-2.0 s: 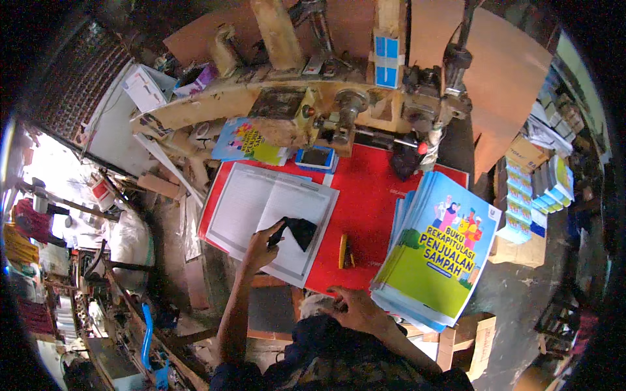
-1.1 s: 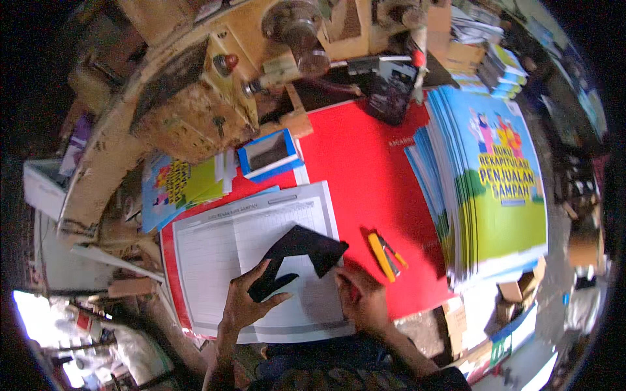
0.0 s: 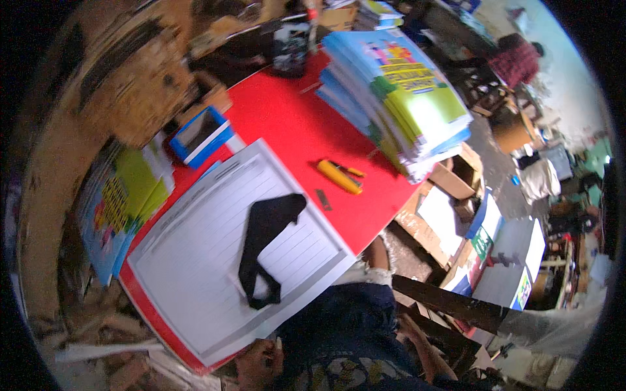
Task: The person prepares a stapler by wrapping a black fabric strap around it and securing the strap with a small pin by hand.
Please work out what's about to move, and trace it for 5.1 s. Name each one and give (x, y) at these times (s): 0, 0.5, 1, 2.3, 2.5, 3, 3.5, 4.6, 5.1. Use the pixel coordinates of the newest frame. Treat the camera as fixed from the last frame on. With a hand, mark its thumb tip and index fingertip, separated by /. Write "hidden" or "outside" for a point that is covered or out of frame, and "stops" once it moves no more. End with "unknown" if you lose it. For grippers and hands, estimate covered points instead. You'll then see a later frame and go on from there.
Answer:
black fabric strap: (260, 235) (260, 235) (260, 235) (323, 261) (368, 308) (313, 266) (285, 275) (298, 267) (293, 247)
small metal blade: (324, 199) (324, 199) (324, 199) (324, 199) (324, 199) (324, 199) (324, 199) hidden (323, 216)
left hand: (278, 347)/(272, 335) (295, 384)/(293, 381) (307, 376)/(305, 375) (329, 289)/(319, 292) (363, 321)/(352, 317) (253, 297)/(250, 292) (214, 314)/(210, 301) (326, 300)/(299, 260) (311, 288)/(278, 256)
right hand: (391, 320)/(393, 323) (396, 325)/(398, 328) (403, 305)/(404, 305) (384, 271)/(384, 253) (362, 303)/(359, 279) (356, 248)/(350, 245) (348, 232)/(344, 220) (342, 248)/(340, 243) (341, 221)/(336, 213)

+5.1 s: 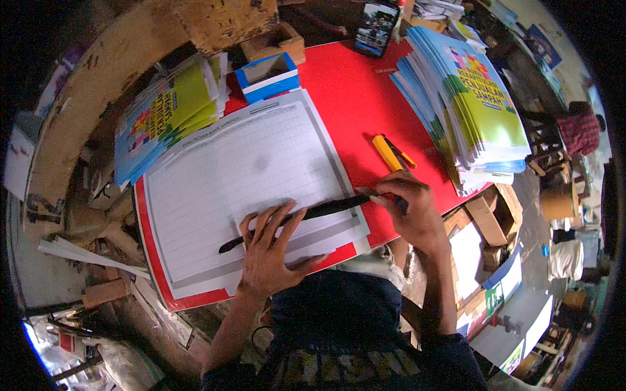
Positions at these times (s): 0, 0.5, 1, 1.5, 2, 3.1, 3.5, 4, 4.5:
black fabric strap: (323, 209) (400, 194) (392, 210) (389, 212) (392, 209) (397, 217) (390, 223) (396, 219) (393, 223)
small metal blade: (364, 191) (444, 178) (409, 221) (401, 225) (394, 216) (394, 223) (421, 242) (414, 247) (404, 245)
left hand: (323, 261)/(303, 214) (365, 205)/(364, 185) (365, 198)/(376, 187) (378, 232)/(398, 210) (377, 226)/(402, 209) (374, 227)/(403, 205) (372, 238)/(403, 209) (384, 230)/(408, 208) (382, 251)/(408, 220)
right hand: (380, 202)/(378, 192) (448, 194)/(450, 186) (415, 236)/(416, 225) (410, 242)/(411, 229) (401, 234)/(399, 219) (400, 260)/(398, 226) (421, 261)/(424, 242) (421, 266)/(422, 253) (411, 268)/(414, 252)

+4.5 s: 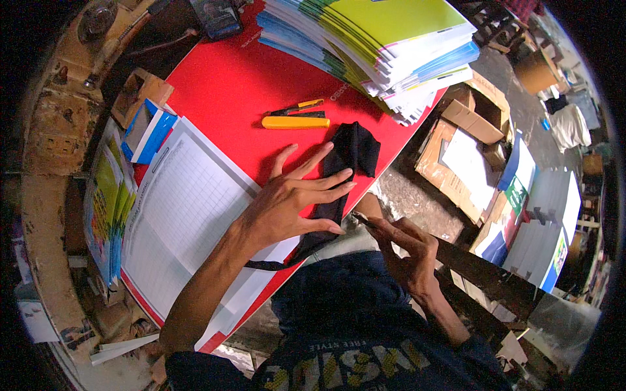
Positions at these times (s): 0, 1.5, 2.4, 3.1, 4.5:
black fabric strap: (333, 200) (335, 207) (335, 207) (339, 185) (299, 237)
small metal blade: (360, 217) (342, 219) (338, 214) (402, 179) (374, 197)
left hand: (336, 236)/(351, 186) (335, 239)/(363, 177) (332, 240)/(363, 175) (326, 221)/(292, 186) (296, 272)/(300, 215)
right hand: (383, 235)/(376, 220) (366, 244)/(354, 217) (365, 241)/(348, 215) (402, 194)/(406, 186) (377, 215)/(374, 214)

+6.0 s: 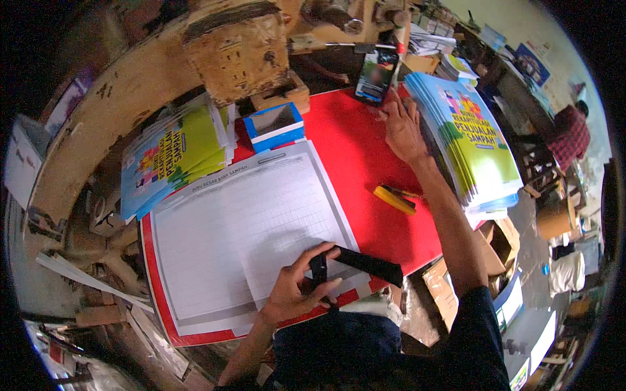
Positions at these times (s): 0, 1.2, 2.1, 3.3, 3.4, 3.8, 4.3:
black fabric strap: (342, 258) (347, 268) (348, 278) (327, 296) (346, 302) (349, 302) (381, 291)
small metal blade: (377, 113) (361, 269) (357, 274) (400, 226) stops
left hand: (335, 281)/(329, 244) (352, 290)/(352, 230) (349, 294)/(347, 287) (329, 307)/(327, 285) (345, 313)/(336, 270) (351, 323)/(348, 291) (364, 297)/(366, 285)
right hand: (384, 118)/(389, 106) (378, 273)/(372, 263) (373, 291)/(369, 284) (371, 292)/(392, 240) (356, 315)/(362, 259) (388, 296)/(383, 284) (396, 289)/(393, 282)

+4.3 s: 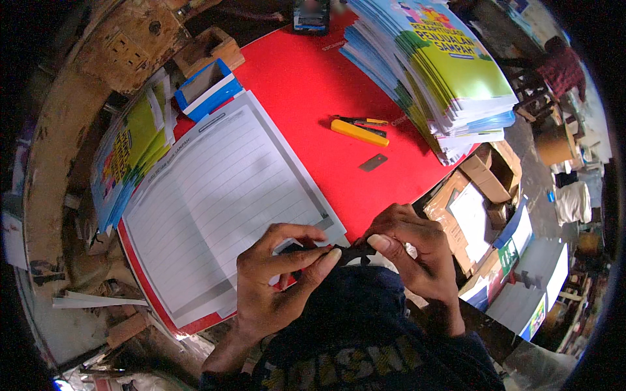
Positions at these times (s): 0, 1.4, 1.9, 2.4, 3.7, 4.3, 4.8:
black fabric strap: (349, 252) (433, 238) (432, 234) (401, 238) (418, 179) (391, 211) (411, 234)
left hand: (330, 262)/(330, 247) (431, 244)/(425, 247) (431, 248)/(426, 251) (390, 235)/(383, 245) (416, 188)/(409, 179) (389, 213)/(393, 198) (400, 229)/(394, 228)
right hand: (370, 247)/(365, 237) (445, 214)/(447, 219) (447, 207)/(443, 213) (416, 219)/(416, 219) (461, 177)/(463, 173) (414, 185)/(424, 177) (437, 209)/(444, 209)

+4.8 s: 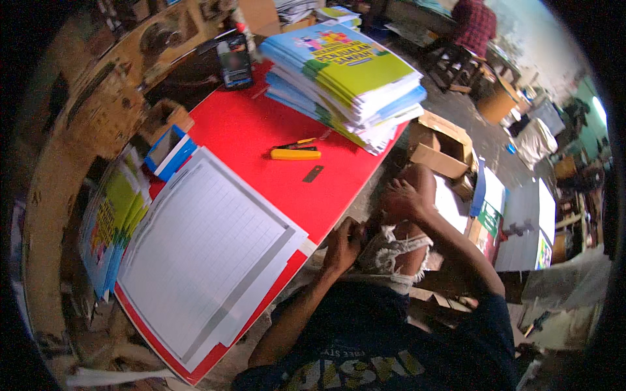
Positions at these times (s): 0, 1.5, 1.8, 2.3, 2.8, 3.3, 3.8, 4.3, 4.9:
black fabric strap: (370, 226) (342, 244) (340, 247) (344, 249) (340, 254) (340, 258) (328, 259) (327, 273) (247, 286)
small metal blade: (313, 174) (359, 176) (370, 234) hidden hidden hidden hidden (323, 183) (327, 164)
left hand: (359, 227)/(355, 228) (355, 238)/(350, 244) (350, 240)/(346, 245) (344, 254)/(337, 230) (339, 260)/(338, 239) (335, 265)/(336, 245) (333, 261)/(330, 253) (332, 275)/(328, 269) (246, 278)/(246, 278)
right hand: (382, 194)/(390, 192) (358, 176)/(362, 181) (381, 229)/(385, 234) (367, 243)/(358, 233) (363, 252)/(356, 243) (356, 250)/(348, 244) (351, 261)/(345, 258) (341, 188)/(339, 179) (365, 219)/(358, 215)

